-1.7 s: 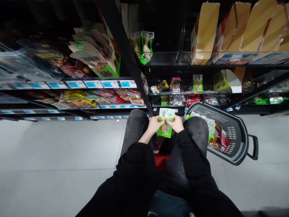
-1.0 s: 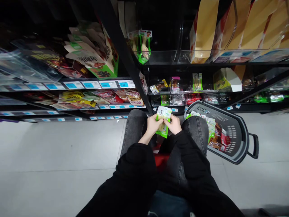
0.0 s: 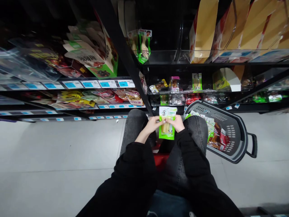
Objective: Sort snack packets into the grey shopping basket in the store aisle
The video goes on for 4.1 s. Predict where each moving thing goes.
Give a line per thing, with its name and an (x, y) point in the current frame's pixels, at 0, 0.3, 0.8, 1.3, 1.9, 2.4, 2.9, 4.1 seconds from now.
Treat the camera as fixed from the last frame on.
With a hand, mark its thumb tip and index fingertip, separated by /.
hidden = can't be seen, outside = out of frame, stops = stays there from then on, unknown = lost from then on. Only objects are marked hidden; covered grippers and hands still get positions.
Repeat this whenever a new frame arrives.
green and white snack packet: (168, 123) (167, 125) (164, 126) (166, 123) (164, 125) stops

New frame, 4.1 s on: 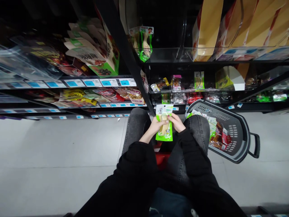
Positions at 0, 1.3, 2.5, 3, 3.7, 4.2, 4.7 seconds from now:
green and white snack packet: (164, 123) (167, 126) hidden (185, 97) (186, 119) (183, 123) (184, 129)
left hand: (169, 122)/(167, 118) (171, 129)/(170, 127) unknown
right hand: (167, 116)/(164, 114) (168, 121)/(169, 123) unknown

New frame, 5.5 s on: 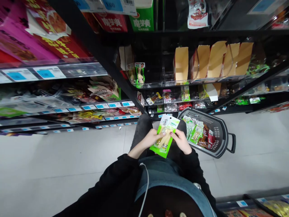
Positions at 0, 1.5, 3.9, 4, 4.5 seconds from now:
green and white snack packet: hidden hidden (199, 127) (199, 127) (199, 116)
left hand: (166, 134)/(163, 139) (167, 130)/(169, 130) (149, 132)/(142, 126) (150, 131)/(142, 125) (160, 123)/(157, 121)
right hand: (170, 132)/(167, 133) (170, 133)/(171, 132) (193, 134)/(196, 134) (194, 134)/(196, 135) (198, 118)/(196, 118)

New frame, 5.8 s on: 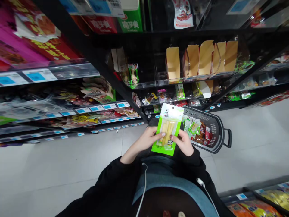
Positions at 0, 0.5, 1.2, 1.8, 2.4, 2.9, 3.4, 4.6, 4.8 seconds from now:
green and white snack packet: (168, 130) (158, 130) (154, 128) (154, 127) (154, 126) (155, 125) (156, 126) stops
left hand: (166, 134)/(164, 138) (157, 133)/(155, 137) (152, 129)/(153, 125) (153, 128)/(153, 128) (152, 127)/(153, 126) (154, 127)/(155, 125) (157, 129)/(156, 126) (157, 128)/(155, 130) (157, 128)/(155, 132)
right hand: (170, 136)/(167, 131) (158, 134)/(157, 132) (153, 130)/(154, 129) (155, 130)/(155, 127) (155, 128)/(156, 127) (157, 126)/(157, 127) (158, 126)/(159, 127) (156, 126)/(158, 124) (156, 127)/(157, 125)

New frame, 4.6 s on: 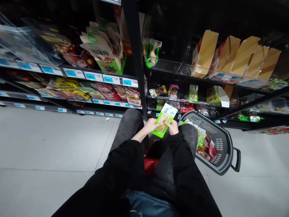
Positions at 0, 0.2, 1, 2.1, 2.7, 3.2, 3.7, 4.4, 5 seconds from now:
left hand: (164, 124)/(160, 127) (164, 124)/(160, 128) (164, 126)/(162, 126) (160, 116)/(169, 126) (166, 129)/(165, 122) (165, 127)/(164, 121) (166, 128)/(164, 121) (166, 127)/(164, 123) (162, 126)/(162, 126)
right hand: (163, 122)/(164, 120) (163, 122)/(164, 121) (166, 119)/(165, 117) (168, 118)/(167, 119) (163, 121)/(162, 120) (162, 121)/(161, 120) (165, 118)/(162, 118) (165, 122)/(165, 120) (164, 123)/(164, 120)

